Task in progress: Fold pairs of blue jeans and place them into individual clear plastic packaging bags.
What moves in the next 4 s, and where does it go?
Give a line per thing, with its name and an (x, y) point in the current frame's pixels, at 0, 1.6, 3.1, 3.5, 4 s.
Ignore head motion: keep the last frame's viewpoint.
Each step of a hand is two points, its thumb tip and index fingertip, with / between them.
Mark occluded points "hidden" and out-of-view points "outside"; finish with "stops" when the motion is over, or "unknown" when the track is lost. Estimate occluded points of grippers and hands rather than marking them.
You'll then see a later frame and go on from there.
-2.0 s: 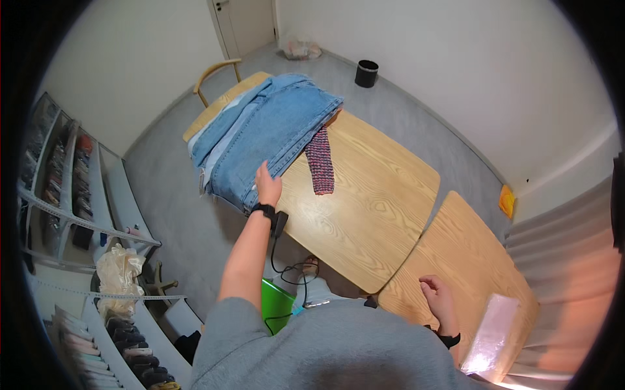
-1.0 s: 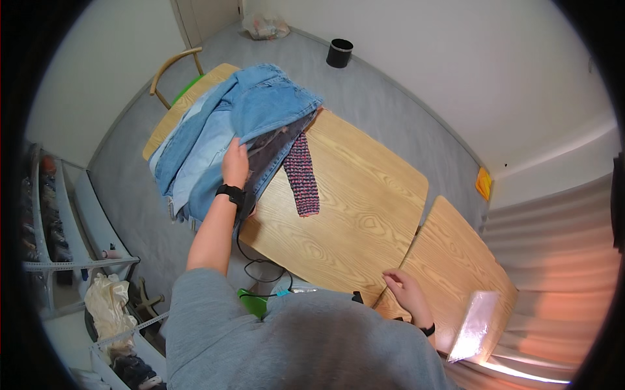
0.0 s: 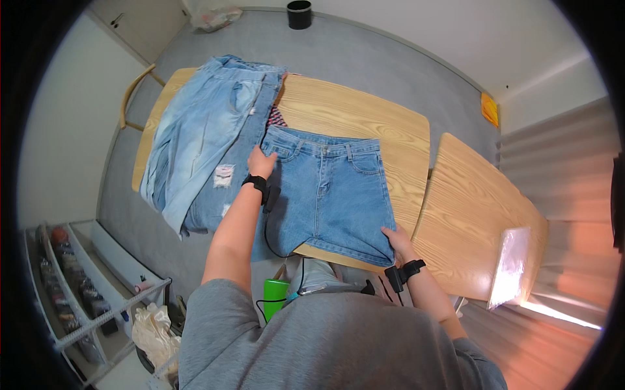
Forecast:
blue jeans: (322, 200) (463, 363) (496, 371) (464, 375) (466, 365)
left hand: (275, 153)/(257, 145) (472, 365)/(479, 359) (480, 364)/(496, 353) (468, 367)/(497, 354) (481, 347)/(499, 349)
right hand: (383, 227)/(380, 224) (466, 353)/(474, 347) (486, 368)/(493, 356) (481, 364)/(494, 353) (478, 355)/(488, 344)

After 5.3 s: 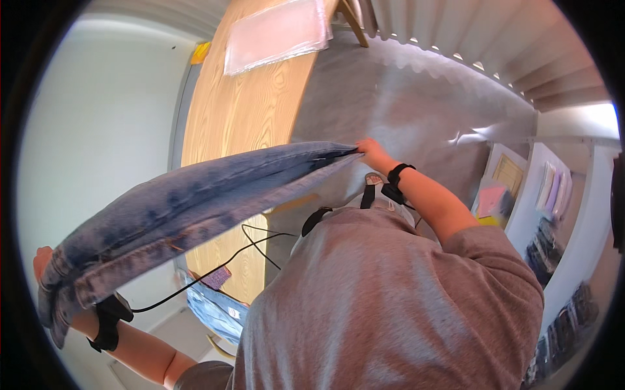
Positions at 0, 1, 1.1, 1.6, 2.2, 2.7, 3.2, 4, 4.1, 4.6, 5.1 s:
blue jeans: (195, 200) (229, 206) (225, 209) (238, 194) (235, 186) (241, 192) (237, 192) (237, 204) (237, 204) (237, 201) (234, 199)
left hand: (64, 256)/(59, 246) (216, 280)/(217, 282) (220, 282)/(217, 286) (262, 238)/(250, 237) (261, 247)/(249, 241) (269, 242)/(257, 237) (270, 228)/(258, 223) (261, 237)/(247, 230) (261, 239)/(248, 233) (253, 242)/(252, 241) (247, 230)/(241, 229)
right hand: (358, 157)/(355, 153) (243, 111)/(240, 105) (230, 127)/(228, 123) (259, 91)/(266, 84) (251, 94)/(257, 91) (251, 94)/(262, 85) (244, 103)/(237, 99) (263, 205)/(255, 208) (263, 204)/(255, 207) (258, 182)/(255, 182) (248, 183)/(250, 180)

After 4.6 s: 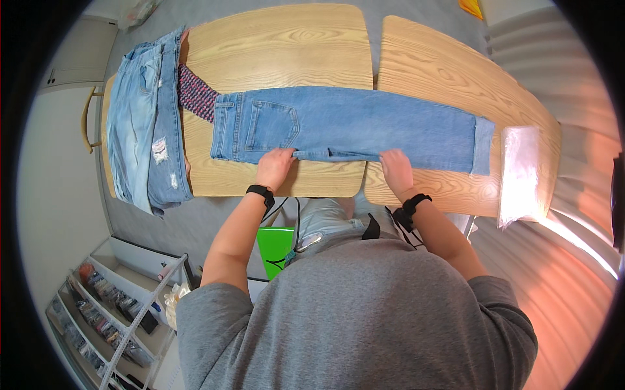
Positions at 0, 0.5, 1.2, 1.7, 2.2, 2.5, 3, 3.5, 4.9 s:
blue jeans: (347, 122) (351, 121) (367, 124) (374, 124) (370, 125) (374, 124) (349, 123) (343, 121) (336, 121)
left hand: (292, 156)/(292, 152) (314, 154)/(314, 144) (330, 166)/(325, 137) (322, 167)/(320, 137) unknown
right hand: (381, 160)/(381, 155) (374, 139)/(380, 142) (451, 152)/(457, 151) (481, 150)/(483, 149) (485, 157)/(483, 150) (455, 148)/(463, 129) (394, 145)/(394, 132) (437, 146)/(448, 145) (384, 157)/(375, 137)

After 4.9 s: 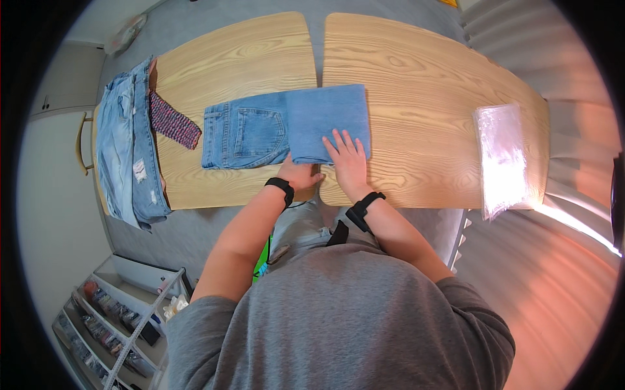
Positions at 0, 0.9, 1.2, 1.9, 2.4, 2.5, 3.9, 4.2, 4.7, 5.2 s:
blue jeans: (288, 127) (289, 129) (284, 127) (329, 123) (324, 127) (324, 126) stops
left hand: (321, 177)/(319, 149) (220, 150)/(212, 152) (213, 144)/(217, 136) (321, 154)/(327, 134) (323, 170)/(318, 136) (323, 166)/(318, 135) (300, 155)/(309, 130) (298, 154)/(312, 133) (328, 164)/(329, 137) (321, 165)/(324, 137)
right hand: (340, 156)/(328, 137) (313, 165)/(298, 141) (313, 165)/(298, 141) (310, 164)/(305, 151) (353, 160)/(351, 137) (349, 159)/(345, 136) (356, 142)/(345, 127) (358, 147)/(345, 133) (338, 145)/(337, 125) (467, 162)/(479, 154)

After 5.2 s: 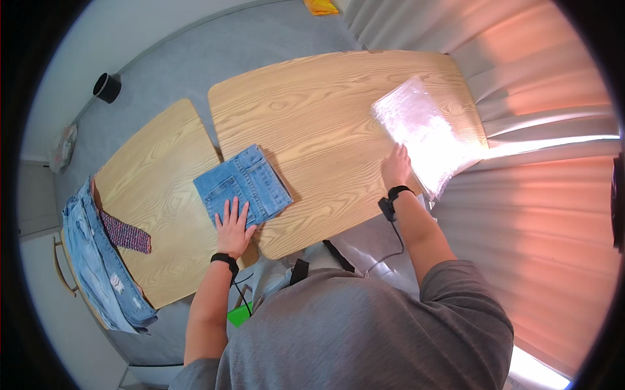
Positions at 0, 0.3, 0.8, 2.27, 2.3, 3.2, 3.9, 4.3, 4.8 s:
blue jeans: (242, 188) (242, 188) (242, 188) (254, 186) (254, 187) (301, 163) (256, 231) (244, 228) (233, 205)
clear plastic bag: (420, 135) (418, 132) (418, 129) (174, 202) (174, 203) (174, 206) (172, 208) (169, 205) (162, 208)
right hand: (388, 158)/(396, 145) (409, 160)/(410, 161) (409, 145)/(410, 146) (279, 194)/(279, 199) (277, 193)/(277, 197) (343, 152)/(340, 139) (272, 198)/(265, 201) (246, 193)/(245, 198) (244, 179)/(241, 183)

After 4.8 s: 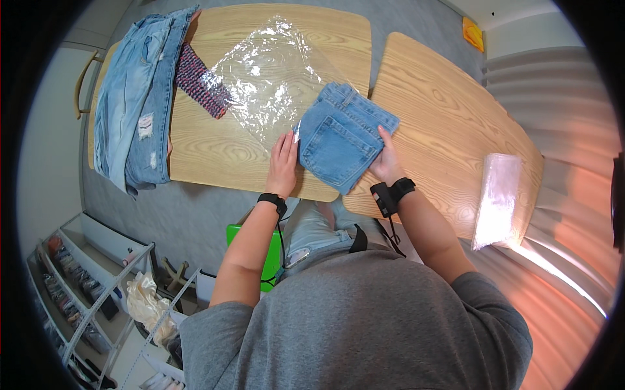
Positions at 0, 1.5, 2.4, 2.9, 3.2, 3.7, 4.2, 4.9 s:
blue jeans: (347, 137) (281, 102) (268, 83) (268, 83) (266, 81) (278, 94) (277, 93) (280, 108)
clear plastic bag: (271, 86) (278, 95) (285, 106) (281, 108) (282, 110) (287, 123) (285, 121) (284, 109)
left hand: (289, 161)/(295, 140) (324, 178)/(310, 153) (321, 204)/(311, 174) (251, 161)/(245, 158) (246, 121)/(250, 129) (248, 136)/(248, 137) (242, 160)/(254, 145) (237, 145)/(247, 156)
right hand: (379, 126)/(364, 125) (315, 112)/(306, 109) (301, 93)/(294, 93) (365, 112)/(362, 123) (317, 80)/(323, 92) (337, 122)/(346, 124) (342, 137)/(324, 125) (348, 121)/(338, 128)

